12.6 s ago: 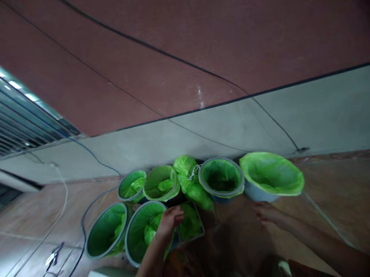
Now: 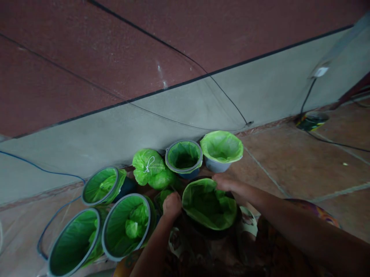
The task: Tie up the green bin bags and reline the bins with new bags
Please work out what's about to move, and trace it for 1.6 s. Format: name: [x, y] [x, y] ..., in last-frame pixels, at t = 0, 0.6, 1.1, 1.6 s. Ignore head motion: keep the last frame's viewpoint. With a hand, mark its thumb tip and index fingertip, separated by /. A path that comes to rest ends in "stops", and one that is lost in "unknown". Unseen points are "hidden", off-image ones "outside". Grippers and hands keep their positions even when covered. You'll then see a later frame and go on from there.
left hand: [178, 198]/[180, 201] [187, 198]/[186, 191] [188, 196]/[185, 187] [197, 191]/[198, 191]

